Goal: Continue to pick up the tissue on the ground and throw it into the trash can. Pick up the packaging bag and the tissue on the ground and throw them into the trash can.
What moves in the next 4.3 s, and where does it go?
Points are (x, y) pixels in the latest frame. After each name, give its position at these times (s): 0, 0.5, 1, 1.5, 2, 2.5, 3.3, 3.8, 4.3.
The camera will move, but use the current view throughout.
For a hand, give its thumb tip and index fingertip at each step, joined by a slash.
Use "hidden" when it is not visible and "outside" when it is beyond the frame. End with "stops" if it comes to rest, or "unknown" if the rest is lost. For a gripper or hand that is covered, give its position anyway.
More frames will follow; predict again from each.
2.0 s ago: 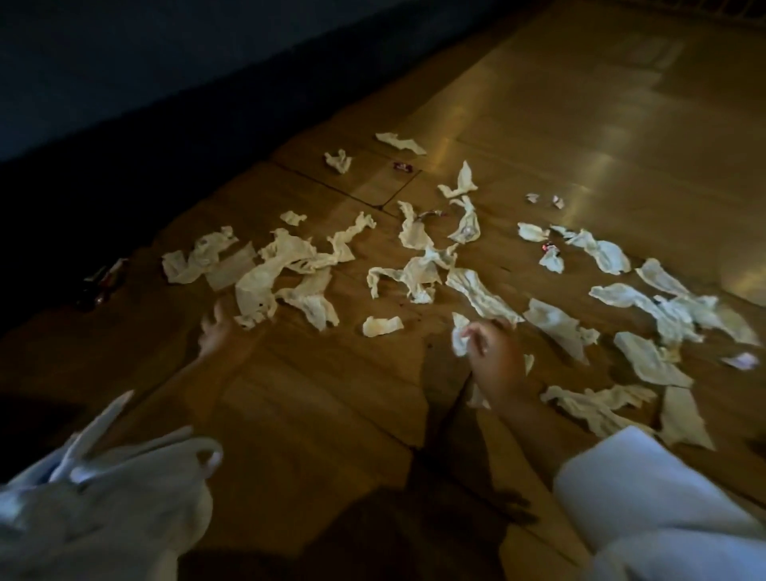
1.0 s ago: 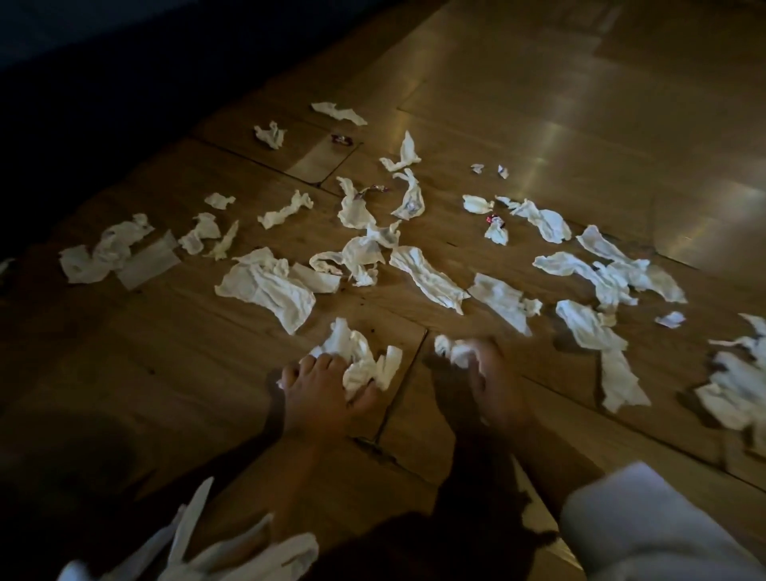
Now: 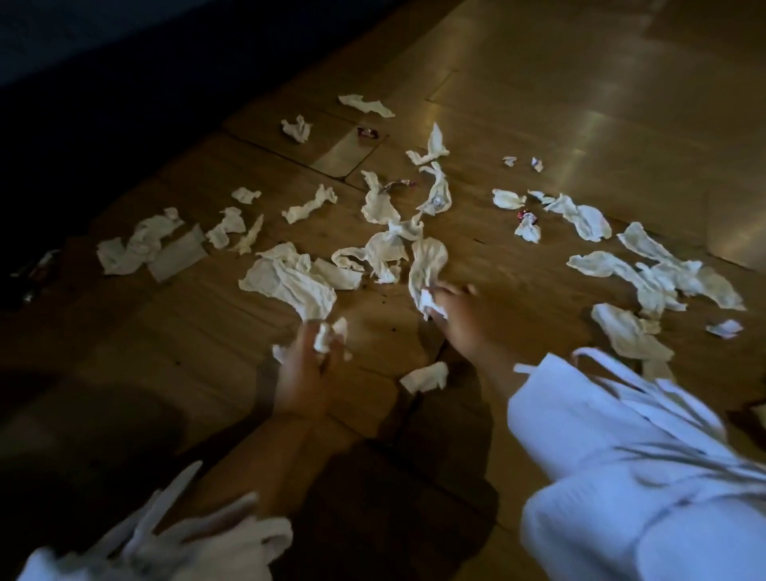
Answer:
crumpled white tissue bunch: (430, 300) (420, 348) (352, 356) outside hidden outside hidden hidden hidden
crumpled white tissue bunch: (326, 338) (297, 294) (220, 374) hidden hidden hidden hidden hidden hidden
left hand: (340, 337)/(330, 324) (319, 321)/(302, 293) (241, 364)/(241, 388) unknown
right hand: (431, 305)/(427, 286) (398, 389)/(405, 372) (319, 355)/(342, 351) outside unknown

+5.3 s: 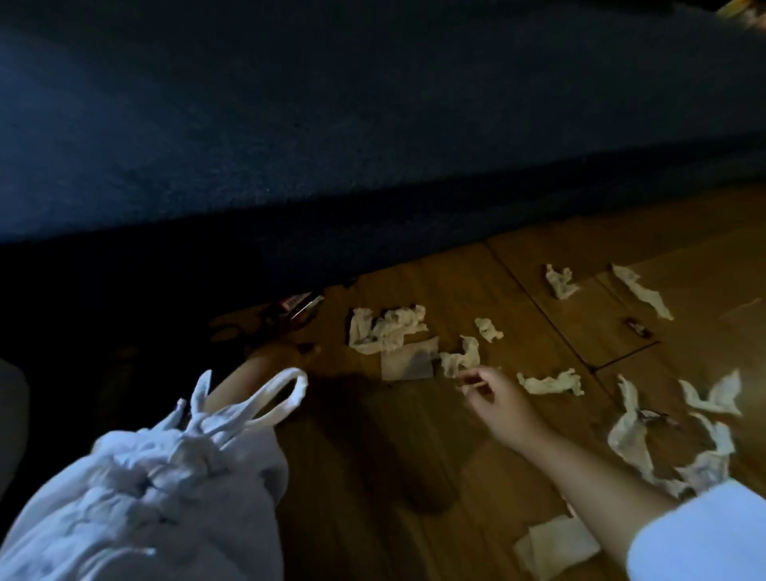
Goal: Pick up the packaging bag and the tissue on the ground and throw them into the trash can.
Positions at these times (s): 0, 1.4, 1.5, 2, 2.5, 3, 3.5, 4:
red and black packaging bag: (297, 309) outside outside hidden hidden hidden hidden hidden
crumpled white tissue: (385, 327) (205, 315) outside outside hidden hidden hidden hidden
twisted white tissue bunch: (619, 512) (619, 512) (619, 512) (619, 512) (619, 512) (619, 512) (564, 519) (585, 547)
left hand: (319, 344)/(303, 324) outside unknown
right hand: (463, 383)/(453, 372) (191, 267)/(176, 292) outside outside (389, 357)/(368, 362) (583, 496)/(598, 475) (544, 513)/(533, 501) (556, 539)/(543, 518)

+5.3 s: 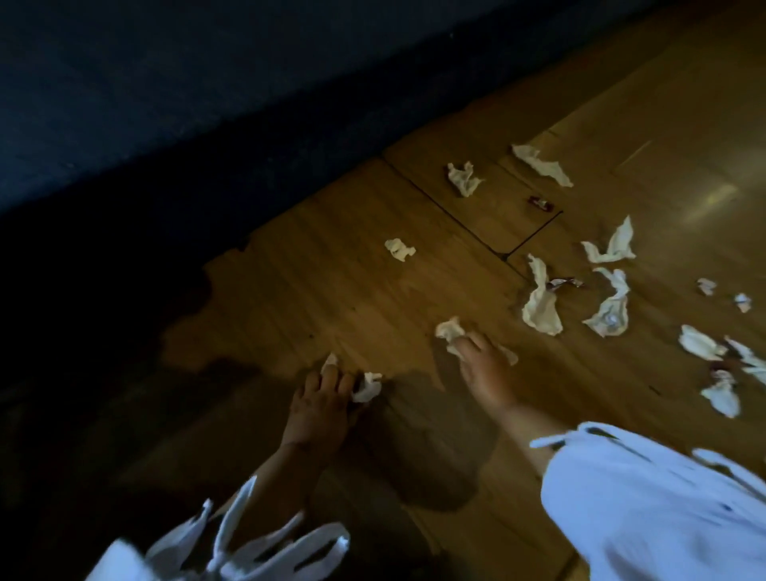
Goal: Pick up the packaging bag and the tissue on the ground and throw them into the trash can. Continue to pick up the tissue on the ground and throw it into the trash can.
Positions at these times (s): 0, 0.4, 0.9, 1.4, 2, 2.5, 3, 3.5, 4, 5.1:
twisted white tissue bunch: (457, 335) (548, 300) (458, 302) (384, 265) (341, 336) hidden hidden hidden hidden hidden
small white tissue bunch: (363, 386) (363, 373) (338, 336) (313, 389) (248, 377) hidden hidden hidden hidden hidden
left hand: (364, 402)/(354, 370) (365, 375)/(353, 371) (334, 334)/(344, 330) (327, 385)/(312, 375) (246, 374)/(260, 382) unknown
right hand: (462, 352)/(450, 342) (550, 281)/(571, 262) (455, 317)/(455, 295) (382, 272)/(391, 258) (312, 342)/(326, 355) unknown

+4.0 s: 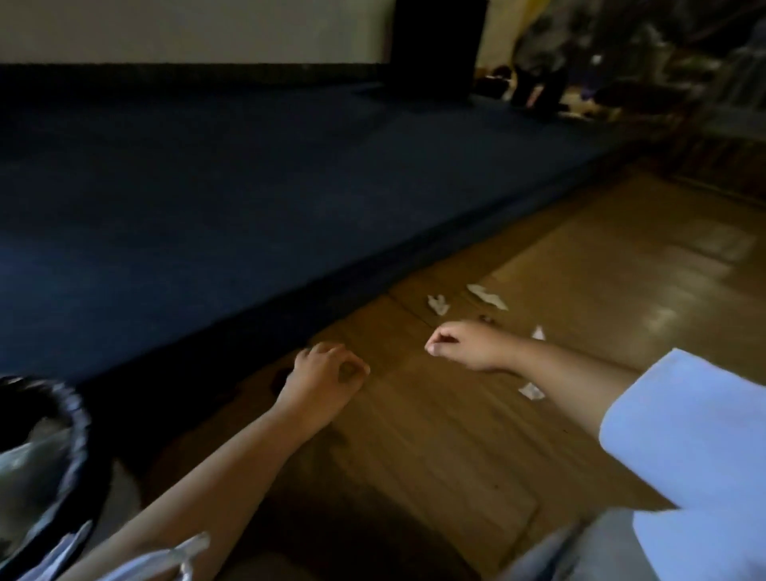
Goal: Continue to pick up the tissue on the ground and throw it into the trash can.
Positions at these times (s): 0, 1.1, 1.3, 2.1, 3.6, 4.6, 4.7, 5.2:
crumpled white tissue bunch: (531, 391) (520, 386) hidden hidden hidden hidden hidden outside
white tissue and scraps bunch: (438, 304) (438, 304) (438, 304) hidden (546, 354) (618, 444) (613, 458) (621, 482)
left hand: (368, 365)/(371, 358) (477, 344)/(472, 343) unknown
right hand: (426, 346)/(422, 350) (519, 376)/(524, 372) unknown

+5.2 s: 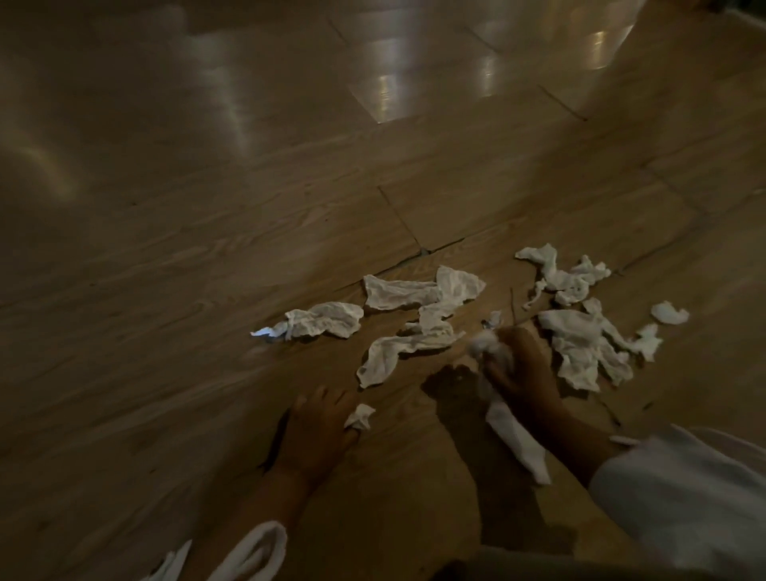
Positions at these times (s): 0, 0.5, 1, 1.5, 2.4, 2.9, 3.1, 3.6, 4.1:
crumpled white tissue bunch: (491, 353) (503, 423) (482, 340) outside hidden hidden hidden hidden hidden
white tissue and scraps bunch: (359, 417) (370, 405) (340, 368) (120, 266) hidden hidden hidden hidden hidden
left hand: (358, 445)/(353, 411) (385, 403)/(370, 416) (362, 359)/(356, 381) (176, 234)/(191, 311) unknown
right hand: (482, 357)/(487, 340) (489, 441)/(497, 409) (457, 342)/(472, 347) (289, 242)/(295, 282) unknown

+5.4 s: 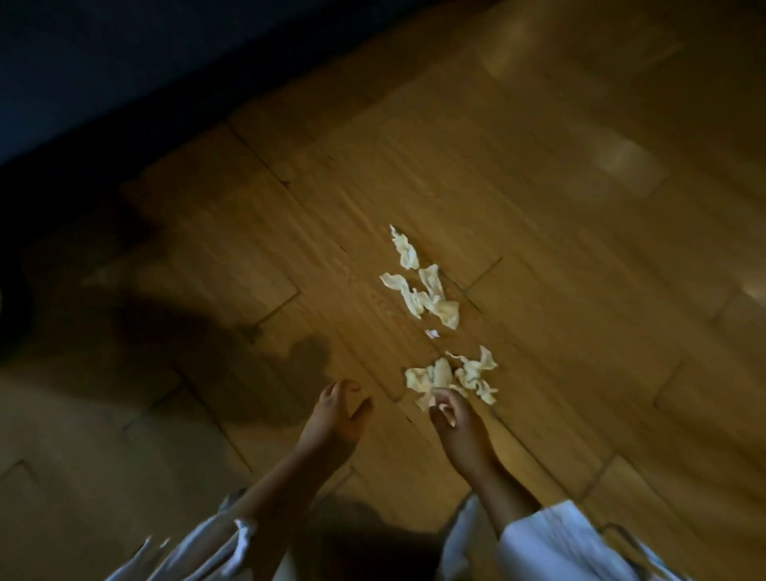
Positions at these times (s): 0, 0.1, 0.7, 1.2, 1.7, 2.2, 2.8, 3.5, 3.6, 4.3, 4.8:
crumpled white tissue bunch: (427, 381) (427, 381) (427, 381) (432, 371) (434, 372) (423, 372) (400, 372) (394, 372) (385, 370) (381, 348) outside
twisted white tissue bunch: (475, 374) (475, 374) (475, 374) (464, 359) (489, 376) (462, 433) (452, 413) (467, 384) (466, 383) (448, 343) (239, 391)
left hand: (372, 398)/(361, 383) (413, 407)/(400, 392) (466, 401)/(445, 364) (441, 390)/(438, 372) (450, 379)/(433, 367) (425, 363)/(424, 354) (409, 371)/(401, 365) (407, 373)/(394, 362) (396, 369)/(384, 362) (386, 339)/(388, 349) (9, 431)/(54, 443)
right hand: (431, 410)/(425, 395) (476, 411)/(471, 396) (482, 395)/(488, 368) (460, 375)/(452, 359) (493, 379)/(485, 373) (462, 455)/(448, 429) (449, 412)/(440, 402) (457, 388)/(456, 377) (456, 384)/(458, 378) (434, 341)/(441, 345) (155, 361)/(194, 398)

